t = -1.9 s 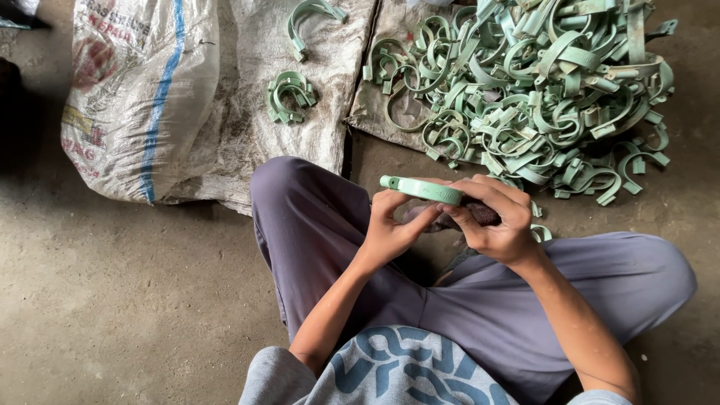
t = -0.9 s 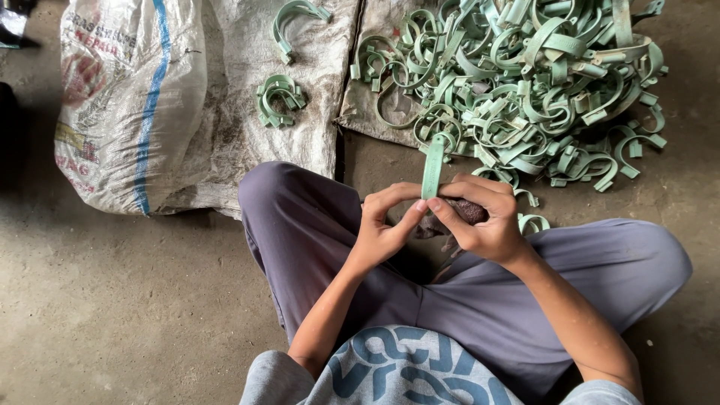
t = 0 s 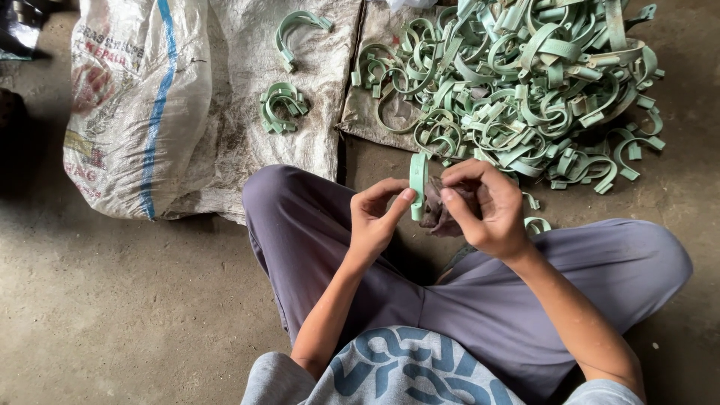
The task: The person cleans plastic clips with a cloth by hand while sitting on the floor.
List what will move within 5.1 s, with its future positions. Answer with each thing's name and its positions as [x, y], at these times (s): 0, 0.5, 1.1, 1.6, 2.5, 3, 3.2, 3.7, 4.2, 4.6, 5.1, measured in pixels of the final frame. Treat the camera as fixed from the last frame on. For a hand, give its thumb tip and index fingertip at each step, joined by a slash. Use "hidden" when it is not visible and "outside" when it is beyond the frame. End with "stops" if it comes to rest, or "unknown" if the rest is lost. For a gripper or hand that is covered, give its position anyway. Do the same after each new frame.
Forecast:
mauve cleaning cloth: [448, 207] [435, 213] [497, 197] [456, 199] [391, 203] [391, 200] [392, 192] [385, 199] [399, 199] [386, 187] [451, 214]
green curved plastic clip: [419, 183] [416, 172] [447, 203] [481, 167] [356, 157] [351, 143] [349, 138] [354, 149] [354, 154] [273, 103] [276, 195]
left hand: [414, 191]/[416, 186] [416, 187]/[418, 184] [448, 214]/[449, 208] [449, 215]/[449, 193] [374, 189]/[371, 172] [380, 178]/[376, 179] [378, 173]/[374, 178] [369, 172]/[366, 182] [374, 169]/[372, 175] [323, 117]/[308, 101] [303, 205]/[297, 196]
right hand: [446, 189]/[447, 183] [438, 188]/[424, 187] [477, 193]/[462, 175] [530, 150]/[519, 163] [382, 150]/[378, 158] [383, 169]/[385, 160] [377, 162]/[376, 157] [375, 172]/[370, 174] [396, 151]/[394, 154] [397, 135]/[397, 132] [472, 175]/[466, 166]

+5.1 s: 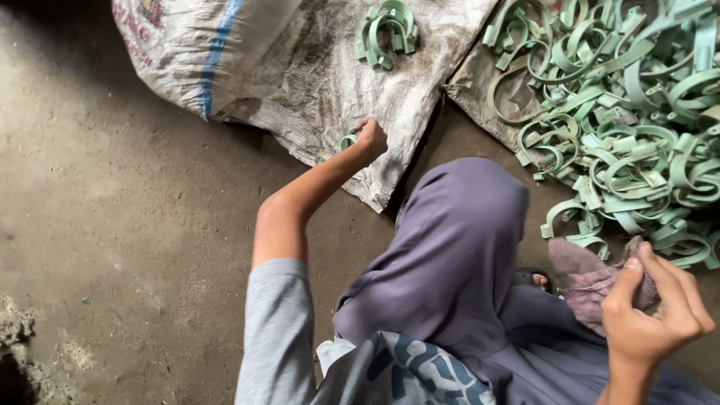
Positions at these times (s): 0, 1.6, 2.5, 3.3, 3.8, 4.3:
mauve cleaning cloth: [591, 283] outside outside [653, 337] [662, 316] [694, 349]
green curved plastic clip: [351, 141] [371, 141] hidden hidden hidden hidden
green curved plastic clip: hidden hidden outside [709, 248] [671, 260] [700, 271]
left hand: [369, 159]/[366, 146] [503, 145]/[528, 147] outside [616, 310]/[633, 287] [634, 325]/[648, 294] [640, 322]/[642, 290]
right hand: [646, 257]/[647, 245] outside outside outside [709, 293]/outside [692, 304]/[703, 299]

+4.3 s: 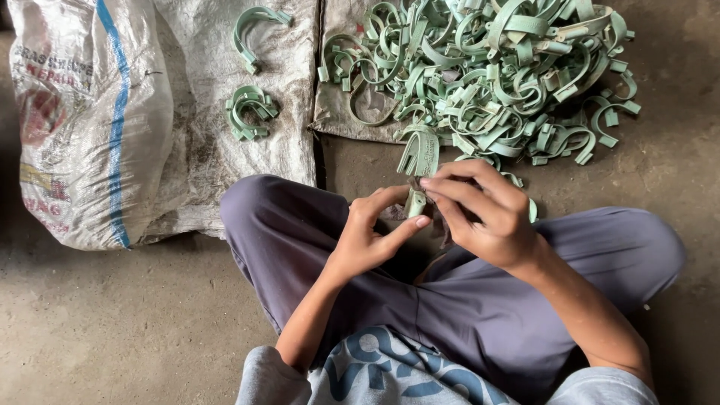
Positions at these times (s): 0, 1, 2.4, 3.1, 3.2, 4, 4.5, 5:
mauve cleaning cloth: [447, 219] [439, 176] [456, 210] [441, 218] [447, 216] [467, 184] [444, 204] [445, 205]
green curved plastic clip: [425, 163] [407, 162] [433, 180] [411, 172] [411, 173] [410, 167] [412, 183] [413, 178]
left hand: [426, 222]/[419, 197] [413, 205]/[409, 187] [419, 222]/[422, 199] [412, 204]/[416, 198] [411, 202]/[416, 198] [402, 199]/[407, 198] [410, 212]/[415, 211] [407, 206]/[414, 204]
right hand: [428, 189]/[425, 182] [425, 182]/[391, 177] [448, 167]/[438, 161] [425, 188]/[421, 182] [422, 191]/[423, 181] [407, 198]/[405, 194] [426, 182]/[426, 174] [430, 187]/[426, 176]

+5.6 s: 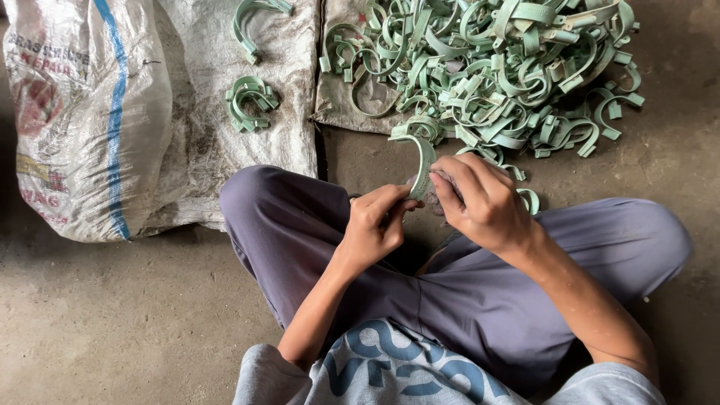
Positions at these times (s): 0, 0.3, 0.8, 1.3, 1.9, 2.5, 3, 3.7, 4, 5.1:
mauve cleaning cloth: [441, 197] [464, 174] [440, 202] [462, 173] [479, 194] [470, 194] [462, 193] [440, 205] [460, 197] [444, 212]
green curved plastic clip: [424, 163] [414, 161] [417, 177] [409, 167] [414, 162] [421, 166] [427, 177] [417, 170] [421, 172] [434, 167]
left hand: [414, 196]/[418, 196] [407, 190]/[414, 191] [402, 190]/[411, 202] [393, 184]/[403, 193] [395, 186]/[401, 191] [404, 193]/[411, 198] [404, 206]/[411, 209] [403, 192]/[411, 196] [410, 202]/[411, 209] [436, 226]/[424, 196]
right hand: [428, 173]/[433, 164] [414, 191]/[415, 184] [443, 172]/[438, 173] [414, 191]/[413, 195] [402, 199]/[402, 195] [424, 179]/[423, 177] [458, 147]/[458, 146] [430, 172]/[430, 168] [432, 169]/[429, 167] [454, 166]/[452, 164]

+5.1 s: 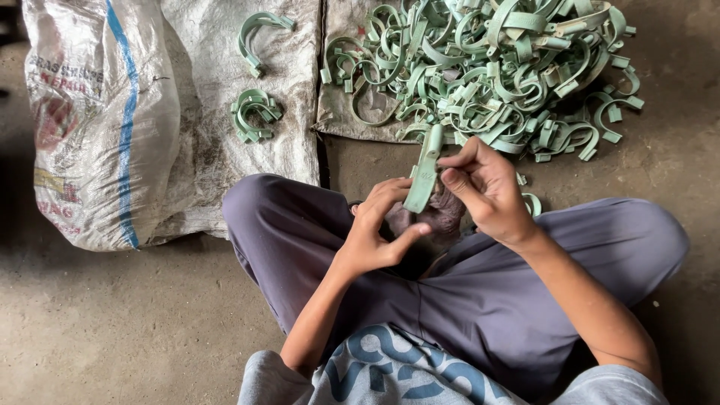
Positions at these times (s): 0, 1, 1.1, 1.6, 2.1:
mauve cleaning cloth: [436, 214] [453, 181] [443, 197] [420, 191] [436, 204]
green curved plastic clip: [425, 171] [410, 200] [412, 201] [401, 194] [388, 189]
left hand: [429, 228]/[416, 199] [409, 197]/[408, 201] [409, 200]/[410, 202] [391, 199]/[397, 196] [394, 195]/[388, 194]
right hand: [445, 170]/[443, 168] [434, 160]/[433, 155] [439, 156]/[439, 153] [431, 164]/[430, 160] [430, 174]/[432, 168]

